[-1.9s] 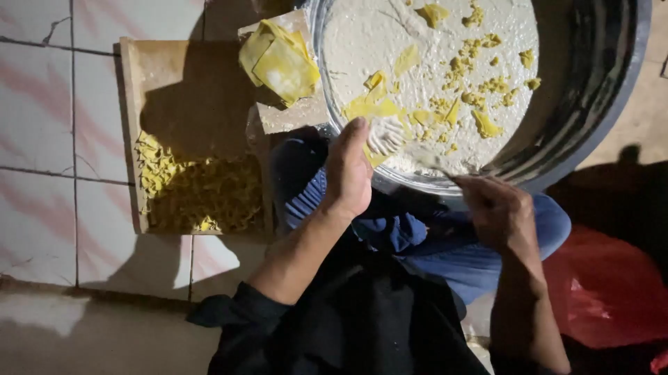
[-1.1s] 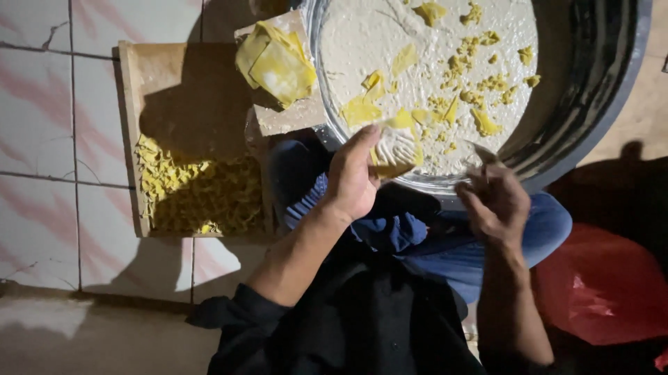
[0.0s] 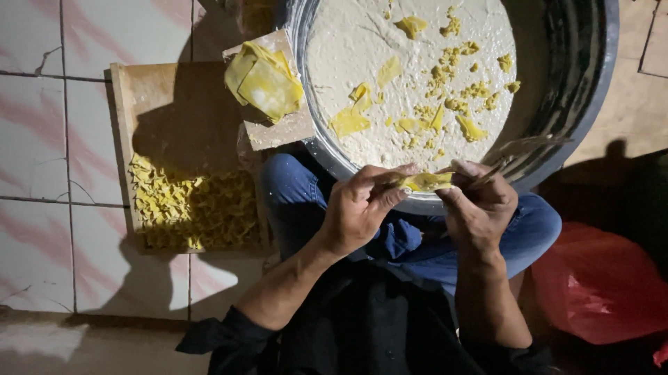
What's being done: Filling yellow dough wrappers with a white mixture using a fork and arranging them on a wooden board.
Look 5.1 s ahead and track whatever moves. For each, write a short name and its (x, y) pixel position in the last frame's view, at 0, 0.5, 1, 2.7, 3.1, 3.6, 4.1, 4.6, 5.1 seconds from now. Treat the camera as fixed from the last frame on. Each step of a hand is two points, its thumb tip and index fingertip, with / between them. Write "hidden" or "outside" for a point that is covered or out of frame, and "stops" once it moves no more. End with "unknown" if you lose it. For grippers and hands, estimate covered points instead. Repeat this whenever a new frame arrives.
metal fork: (503, 164) (477, 167) (448, 153) (386, 140) (396, 138) (401, 134) (398, 139) (420, 138) (467, 169)
yellow dough wrapper: (427, 181) (422, 184) (403, 184) hidden (145, 157) (94, 162) hidden hidden hidden
yellow dough wrapper: hidden hidden hidden hidden hidden hidden (252, 72) (257, 84) (385, 135)
left hand: (411, 188)/(406, 172) (416, 188)/(412, 180) (405, 190)/(400, 186) (160, 149)/(166, 148) (155, 161)/(163, 167) (185, 125)/(185, 113) (292, 107)/(293, 108) (229, 86)/(235, 78) (387, 137)/(382, 117)
right hand: (440, 188)/(463, 165) (427, 188)/(449, 174) (414, 185)/(440, 142) (373, 161)/(379, 153) (379, 155)/(388, 151) (388, 162)/(392, 154) (387, 165)/(387, 155) (426, 168)/(425, 152) (486, 170)/(466, 169)

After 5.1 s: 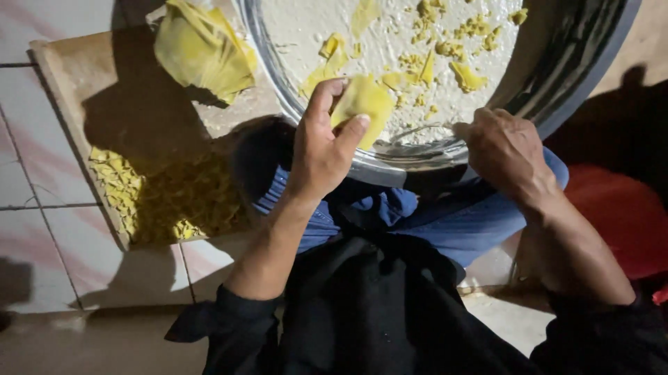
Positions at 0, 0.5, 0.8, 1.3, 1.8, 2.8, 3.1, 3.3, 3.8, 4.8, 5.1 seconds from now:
metal fork: (462, 132) (451, 130) (432, 147) (413, 140) (417, 149) (447, 142) (427, 140) (435, 146) (437, 148) (434, 150) (437, 158)
yellow dough wrapper: (363, 108) (345, 109) (322, 111) (381, 111) (374, 124) (361, 124) (380, 132) (382, 137) (390, 150) (368, 121) (363, 112)
left hand: (362, 116)/(356, 90) (337, 100)/(340, 92) (303, 104)/(313, 93) (339, 102)/(364, 97) (344, 115)/(363, 113) (335, 111)/(359, 106) (361, 121)/(375, 109) (356, 121)/(377, 116) (369, 134)/(390, 126) (336, 114)/(365, 116) (322, 98)/(354, 99)
right hand: (485, 132)/(462, 132) (488, 135)/(469, 136) (451, 150)/(438, 144) (416, 166)/(419, 144) (442, 165)/(433, 154) (481, 161)/(456, 145) (444, 148)/(439, 148) (469, 154)/(450, 149) (484, 143)/(456, 147) (457, 170)/(452, 162) (455, 173)/(446, 165)

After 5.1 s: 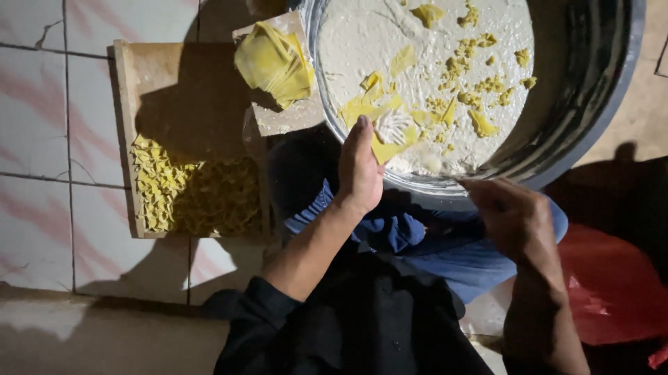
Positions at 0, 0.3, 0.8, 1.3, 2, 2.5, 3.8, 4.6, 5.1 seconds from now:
metal fork: (451, 177) (430, 172) (435, 170) (453, 159) (434, 165) (486, 155) (521, 165) (506, 168) (439, 134)
yellow dough wrapper: (391, 130) (400, 133) (402, 130) (397, 136) (401, 137) (400, 146) (447, 167) (424, 176) (371, 183)
left hand: (364, 109)/(388, 116) (376, 118)/(393, 118) (380, 115)/(395, 112) (375, 124)/(380, 116) (372, 119)/(393, 112) (372, 117)/(396, 122) (430, 176)/(429, 161) (419, 174)/(419, 170) (386, 180)/(386, 169)
right hand: (465, 192)/(458, 184) (442, 187)/(434, 182) (456, 183)/(446, 181) (472, 182)/(471, 183) (448, 183)/(442, 176) (464, 178)/(481, 163) (455, 175)/(471, 163) (434, 182)/(469, 139) (393, 179)/(423, 132)

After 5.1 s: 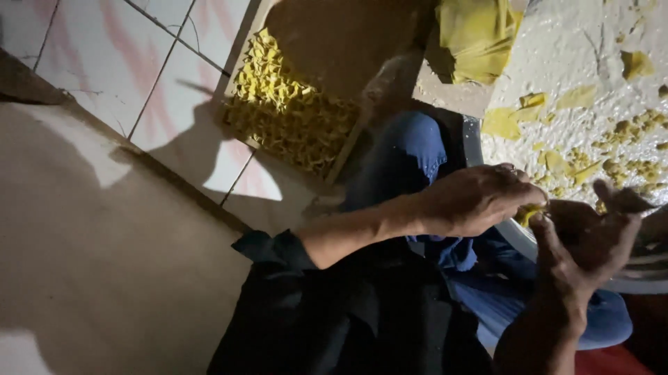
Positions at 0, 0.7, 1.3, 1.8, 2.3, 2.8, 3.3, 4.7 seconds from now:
metal fork: (624, 202) (582, 184) (569, 183) (552, 197) (549, 193) (547, 193) (543, 192) (560, 13)
yellow dough wrapper: (531, 211) (533, 183) (356, 63) (303, 49) (265, 39) (265, 39) hidden hidden
yellow dough wrapper: hidden hidden hidden hidden hidden (485, 39) (484, 42) outside
left hand: (517, 211)/(537, 203) (510, 194)/(522, 157) (356, 77)/(360, 70) (288, 48)/(296, 49) (283, 61)/(289, 48) (470, 48)/(472, 23) (476, 51)/(481, 18) outside
right hand: (534, 215)/(600, 189) (522, 200)/(530, 191) (533, 195)/(538, 190) (533, 197)/(529, 209) (528, 199)/(529, 198) (521, 205)/(526, 197) (520, 205)/(523, 197) (523, 48)/(509, 46)

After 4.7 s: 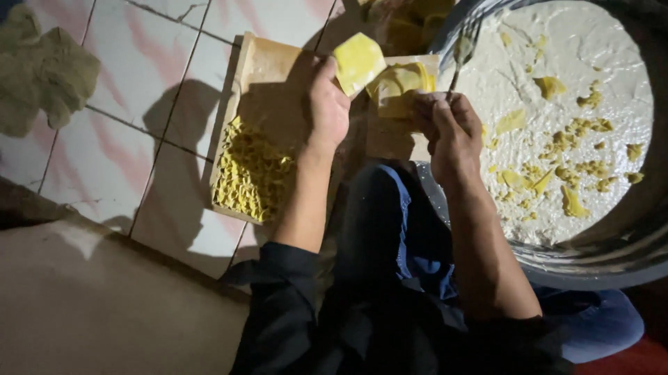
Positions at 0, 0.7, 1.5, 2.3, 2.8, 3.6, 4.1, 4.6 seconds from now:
metal fork: (457, 73) (549, 241) (527, 243) (544, 221) (550, 244) (542, 226) (535, 228) (563, 234)
yellow dough wrapper: (358, 63) (473, 160) (485, 167) (495, 177) (506, 182) (517, 200) (516, 203) (509, 201)
left hand: (336, 61)/(341, 59) (454, 138)/(461, 139) (467, 148)/(478, 150) (475, 158)/(489, 156) (489, 162)/(499, 162) (497, 179)/(509, 180) (496, 186)/(515, 190) (499, 186)/(507, 186)
right hand: (439, 102)/(428, 102) (570, 255)/(544, 239) (547, 254)/(542, 254) (545, 254)/(551, 238) (591, 261)/(561, 241) (562, 253)/(559, 236) (550, 252)/(543, 242) (617, 261)/(591, 251)

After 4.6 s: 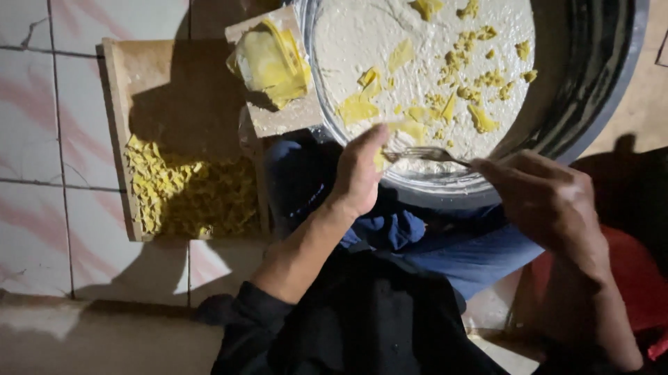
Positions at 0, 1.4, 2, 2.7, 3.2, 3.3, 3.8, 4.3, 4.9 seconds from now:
metal fork: (451, 159) (435, 184) (453, 168) (462, 191) (519, 194) (514, 203) (499, 199) (493, 171) (449, 155)
yellow dough wrapper: (399, 143) (395, 140) (412, 184) (406, 168) (428, 176) (434, 181) (434, 184) (418, 178) (379, 173)
left hand: (384, 130)/(398, 127) (370, 130)/(395, 119) (419, 171)/(396, 191) (391, 138)/(410, 152) (408, 205)/(409, 163) (418, 194)/(418, 173) (421, 190)/(419, 183) (412, 184)/(406, 174) (384, 176)/(392, 168)
right hand: (502, 169)/(475, 168) (462, 199)/(453, 193) (507, 156)/(480, 168) (435, 180)/(445, 171) (451, 190)/(464, 179) (448, 193)/(465, 185) (439, 187)/(471, 166) (431, 185)/(468, 141) (405, 179)/(438, 141)

